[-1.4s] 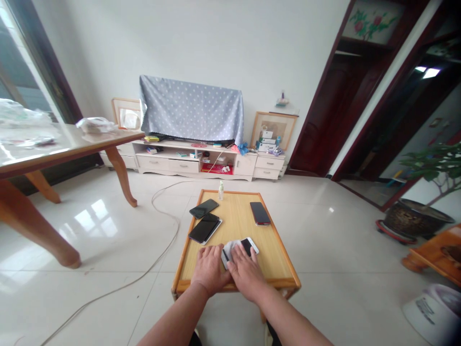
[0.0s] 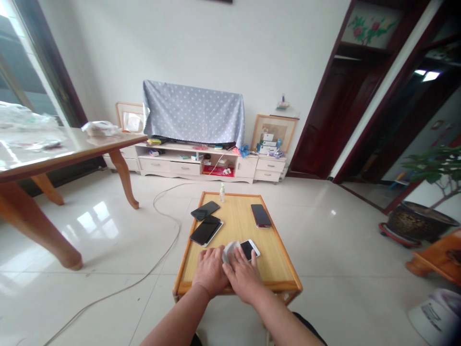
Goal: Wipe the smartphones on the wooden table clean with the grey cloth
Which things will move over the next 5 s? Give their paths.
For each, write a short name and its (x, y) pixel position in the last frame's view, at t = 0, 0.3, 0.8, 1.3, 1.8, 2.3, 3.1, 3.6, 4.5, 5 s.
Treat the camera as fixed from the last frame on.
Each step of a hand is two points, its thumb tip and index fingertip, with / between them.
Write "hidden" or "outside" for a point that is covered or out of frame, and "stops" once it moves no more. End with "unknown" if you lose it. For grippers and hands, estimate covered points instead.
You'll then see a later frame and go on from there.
grey cloth: (230, 252) (232, 259) (244, 252) (250, 249) (253, 254) (252, 249) (246, 249) (228, 254) (257, 249) (246, 250)
right hand: (226, 263)/(228, 251) (233, 272)/(230, 260) (239, 264)/(242, 254) (244, 259)/(250, 249) (252, 269)/(253, 255) (261, 250)/(255, 246) (246, 259)/(240, 251) (229, 255)/(226, 246) (252, 257)/(252, 249) (240, 260)/(241, 251)

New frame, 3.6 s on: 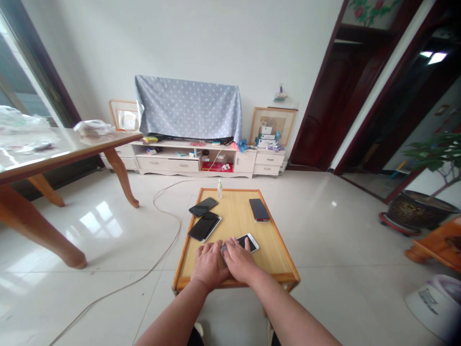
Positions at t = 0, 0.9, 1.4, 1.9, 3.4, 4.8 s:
grey cloth: (225, 249) (254, 243) (242, 245) (223, 250) (224, 247) hidden
right hand: (226, 250)/(223, 242) (248, 251)/(249, 243) (236, 254)/(238, 246) (225, 254)/(223, 246) (222, 258)/(216, 248) (225, 269)/(220, 260)

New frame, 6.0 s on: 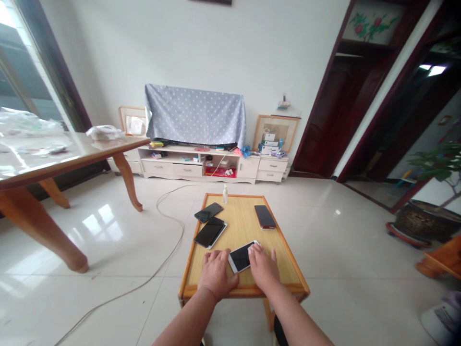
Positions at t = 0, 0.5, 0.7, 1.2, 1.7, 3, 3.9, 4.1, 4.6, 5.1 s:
white smartphone: (244, 256) (245, 256) (249, 253) (250, 253) (248, 255) (244, 256) (241, 254) (242, 255) (242, 254) (253, 253)
left hand: (236, 274)/(232, 253) (236, 274)/(231, 251) (237, 273)/(234, 251) (239, 271)/(237, 256) (239, 273)/(237, 255) (235, 271)/(237, 272) stops
right hand: (251, 252)/(247, 249) (243, 252)/(238, 249) (232, 259)/(224, 254) (240, 258)/(235, 251) (249, 263)/(244, 254) (250, 274)/(243, 264) (241, 270)/(234, 258) (238, 260)/(231, 251) (233, 256)/(225, 250) (230, 254)/(221, 249)

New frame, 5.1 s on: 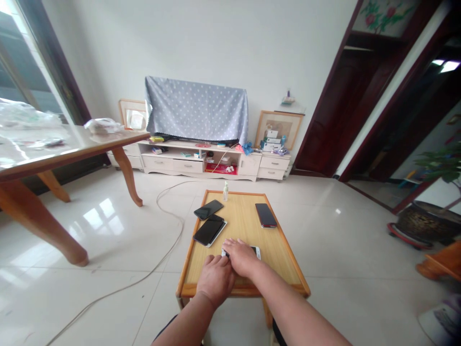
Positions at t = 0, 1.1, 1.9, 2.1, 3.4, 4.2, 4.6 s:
white smartphone: (254, 253) (243, 254) (243, 252) (245, 250) (255, 250) (261, 246) (270, 246)
grey cloth: hidden hidden hidden (259, 251) (281, 252) (276, 262) (272, 266)
left hand: (233, 272)/(233, 272) (234, 271)/(238, 266) (235, 271)/(239, 264) (237, 273)/(241, 268) (242, 268)/(243, 264) (249, 257)/(247, 239) (265, 256)/(250, 242)
right hand: (230, 253)/(221, 248) (253, 271)/(245, 257) (253, 265)/(248, 252) (256, 265)/(250, 254) (287, 250)/(280, 246) (273, 252)/(275, 259) (269, 249)/(266, 258)

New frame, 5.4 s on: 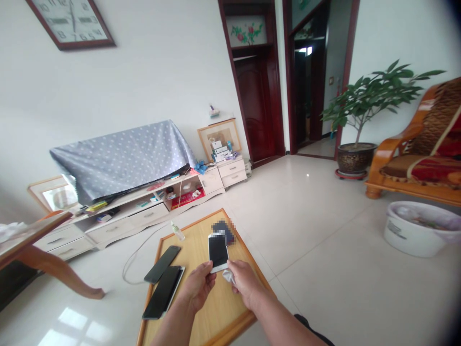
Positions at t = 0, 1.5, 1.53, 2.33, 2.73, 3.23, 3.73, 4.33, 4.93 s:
white smartphone: (218, 251) (221, 232) stops
grey cloth: (228, 276) hidden hidden (228, 248) (212, 277) (197, 299) (194, 304) (195, 295) (205, 287)
black smartphone with blue-purple back: (161, 292) (161, 292) (161, 292) (161, 292) (161, 292) (161, 292) (167, 290) (167, 282) (183, 292)
left hand: (214, 263)/(211, 266) (220, 239)/(221, 245) (220, 239)/(221, 244) (215, 240)/(216, 244) (210, 268)/(210, 269) (199, 310)/(198, 292) (158, 311)/(145, 303) (155, 298)/(152, 298) (164, 308)/(174, 303)

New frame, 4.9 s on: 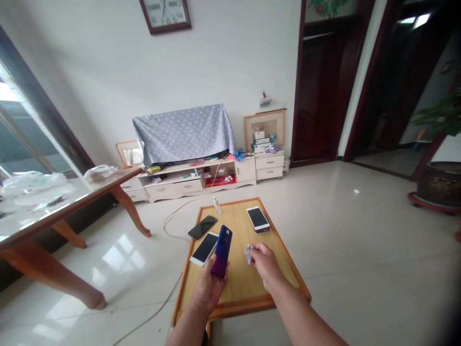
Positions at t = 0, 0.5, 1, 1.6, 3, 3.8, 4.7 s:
grey cloth: (249, 254) (259, 254) (261, 255) (254, 255) (235, 265) (230, 265) (223, 262)
black smartphone with blue-purple back: (222, 252) (240, 262) (242, 266) (239, 264) (233, 266) (234, 267) (240, 261)
left hand: (217, 255)/(221, 255) (239, 280)/(226, 262) (236, 284)/(230, 269) (231, 282)/(228, 262) (221, 288)/(216, 266) (219, 288)/(215, 268) (219, 285)/(214, 265)
right hand: (249, 249)/(249, 248) (258, 247)/(258, 246) (259, 248)/(261, 249) (254, 251)/(254, 252) (231, 275)/(236, 260) (223, 277)/(226, 265) (219, 271)/(219, 261)

